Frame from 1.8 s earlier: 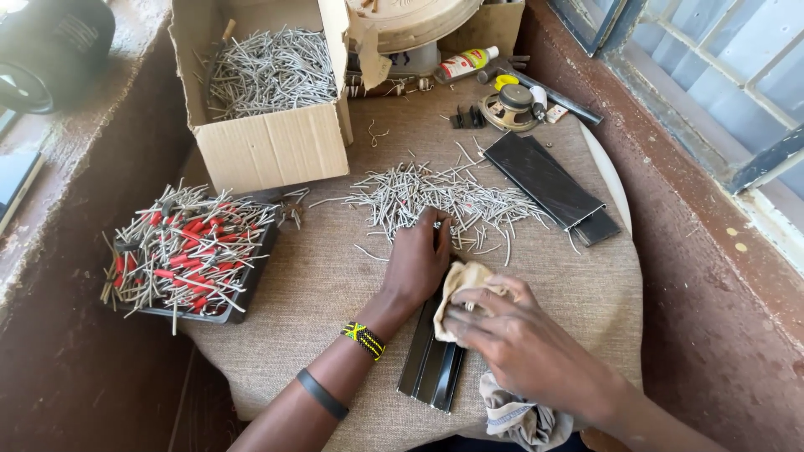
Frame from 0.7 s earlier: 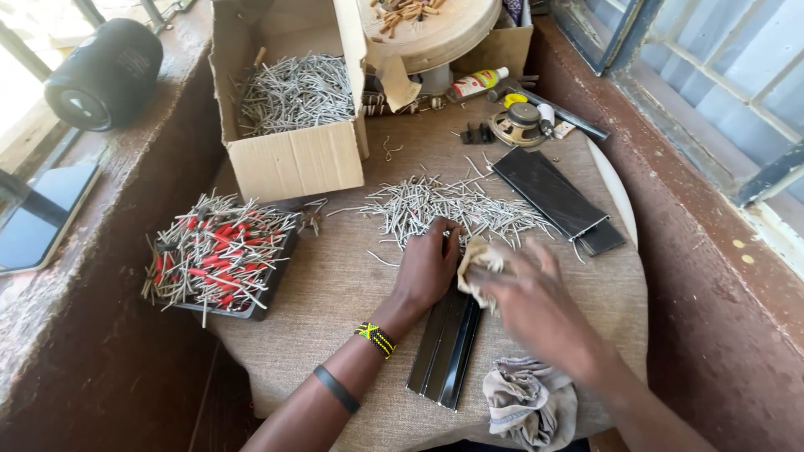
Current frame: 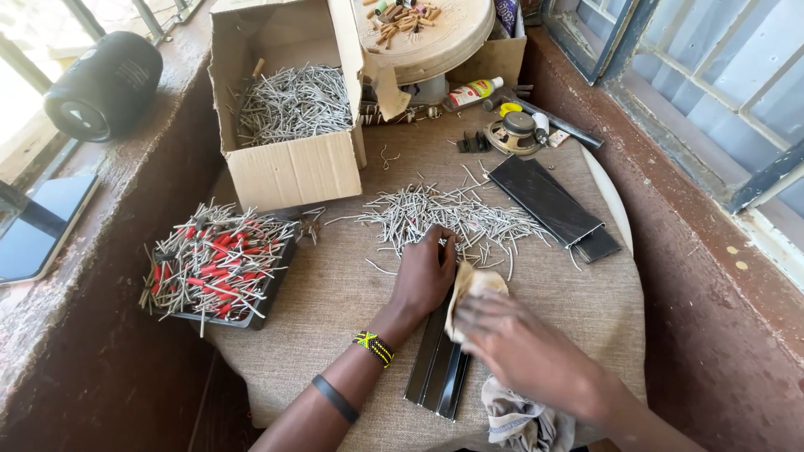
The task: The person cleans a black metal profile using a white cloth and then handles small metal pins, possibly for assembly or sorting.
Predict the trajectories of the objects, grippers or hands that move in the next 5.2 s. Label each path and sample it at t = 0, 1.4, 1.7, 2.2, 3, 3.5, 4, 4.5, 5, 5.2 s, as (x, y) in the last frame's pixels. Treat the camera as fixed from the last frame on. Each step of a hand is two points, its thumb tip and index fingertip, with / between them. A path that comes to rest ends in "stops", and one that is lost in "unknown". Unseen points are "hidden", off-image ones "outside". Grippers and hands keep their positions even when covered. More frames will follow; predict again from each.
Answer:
white cloth: (472, 294) (457, 303) (443, 320) (485, 300) (543, 315) (544, 317) (544, 317) (565, 303) (463, 316) (462, 308)
long black metal profile: (445, 342) (426, 305) (425, 309) (438, 310) (534, 183) (519, 198) stops
short black metal profile piece: (472, 143) (472, 143) (472, 143) (472, 143) (472, 142) (472, 142) (459, 110) (438, 297) (426, 327) (429, 321)
left hand: (450, 241)/(455, 244) (431, 228)/(463, 244) (435, 227)/(450, 249) (446, 229)/(451, 247) (482, 149)/(475, 139) (461, 149)/(463, 148) (466, 116)/(467, 113) (427, 274)/(422, 302) (446, 351)/(428, 304) (448, 340)/(424, 299)
right hand: (467, 347)/(448, 325) (454, 314)/(444, 293) (445, 323)/(443, 298) (489, 289)/(482, 262) (555, 300)/(547, 288) (551, 299)/(542, 286) (554, 300)/(548, 289) (587, 280)/(570, 271) (454, 318)/(446, 298) (453, 312)/(445, 285)

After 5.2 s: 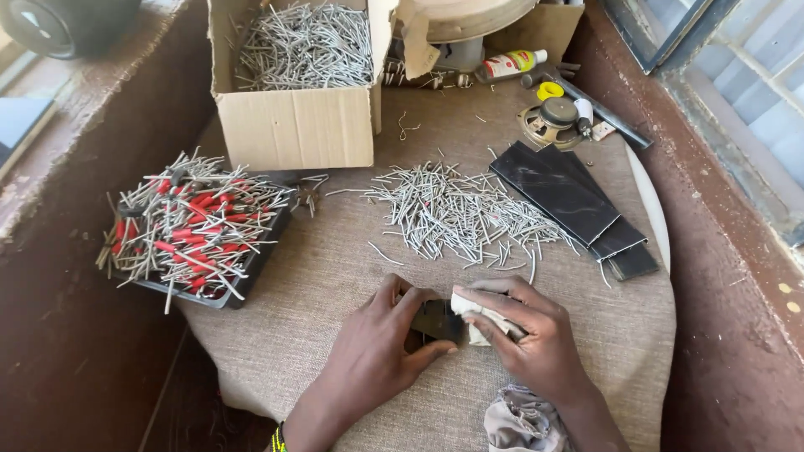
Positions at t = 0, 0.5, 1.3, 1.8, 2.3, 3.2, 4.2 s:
white cloth: (481, 316) (494, 302) (501, 299) (498, 306) (485, 312) (461, 299) (496, 304)
short black metal profile piece: (436, 321) (450, 292) (456, 293) (453, 292) (452, 288) (433, 282) (452, 298)
left hand: (457, 349)/(435, 297) (461, 334)/(460, 291) (472, 337)/(471, 272) (466, 340)/(467, 276) (465, 334)/(465, 278) (461, 329)/(458, 282) (463, 336)/(466, 283)
right hand: (469, 319)/(464, 286) (477, 311)/(474, 282) (489, 300)/(480, 284) (487, 318)/(474, 304) (473, 316)/(460, 300) (452, 307)/(437, 295) (477, 305)/(467, 291)

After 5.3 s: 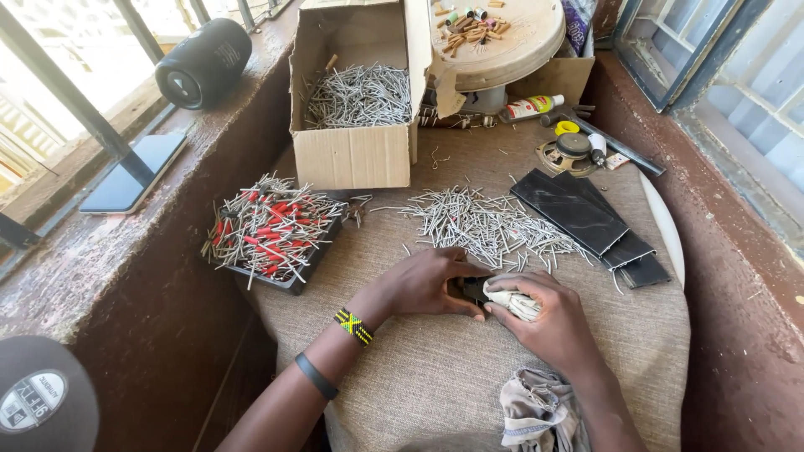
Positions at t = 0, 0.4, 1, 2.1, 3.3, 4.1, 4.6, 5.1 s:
white cloth: (511, 301) (527, 293) (528, 297) (518, 296) (539, 288) (516, 301) (516, 296) (529, 292)
short black metal profile piece: (469, 289) (478, 282) (487, 285) (478, 280) (488, 281) (485, 278) (483, 271) (486, 267)
left hand: (479, 320)/(494, 274) (481, 314)/(495, 266) (502, 314)/(510, 265) (496, 315)/(501, 268) (497, 315)/(494, 272) (494, 306)/(507, 261) (492, 304)/(510, 256) (489, 299)/(504, 254)
right hand: (492, 315)/(494, 287) (508, 297)/(509, 272) (508, 295)/(515, 274) (501, 300)/(504, 275) (530, 280)/(534, 265) (503, 298)/(499, 290) (509, 293)/(503, 278) (522, 282)/(522, 271)

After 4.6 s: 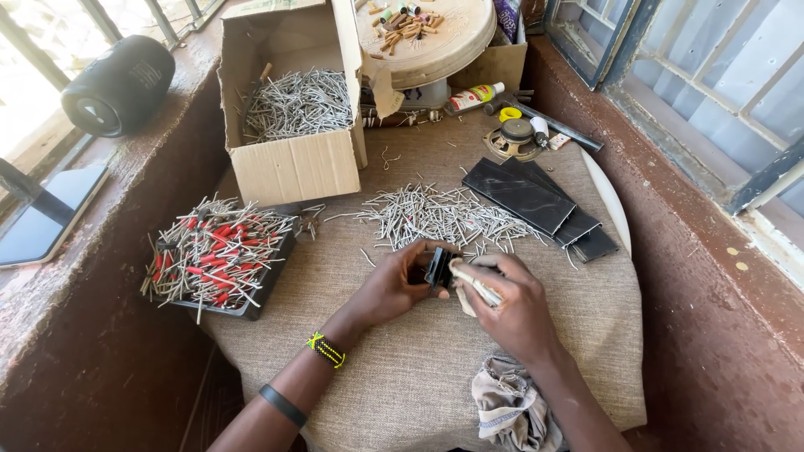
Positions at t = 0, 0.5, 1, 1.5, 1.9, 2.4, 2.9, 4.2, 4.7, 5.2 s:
white cloth: (475, 288) (486, 282) (478, 286) (475, 291) (486, 285) (498, 276) (482, 292) (475, 273) (473, 277) (463, 281)
right hand: (467, 286)/(460, 271) (478, 273)/(477, 261) (471, 282)/(465, 274) (465, 289)/(459, 280) (481, 270)/(481, 261) (495, 268)/(502, 258) (468, 286)/(463, 275) (485, 282)/(459, 274) (483, 284)/(453, 277) (472, 289)/(445, 289)

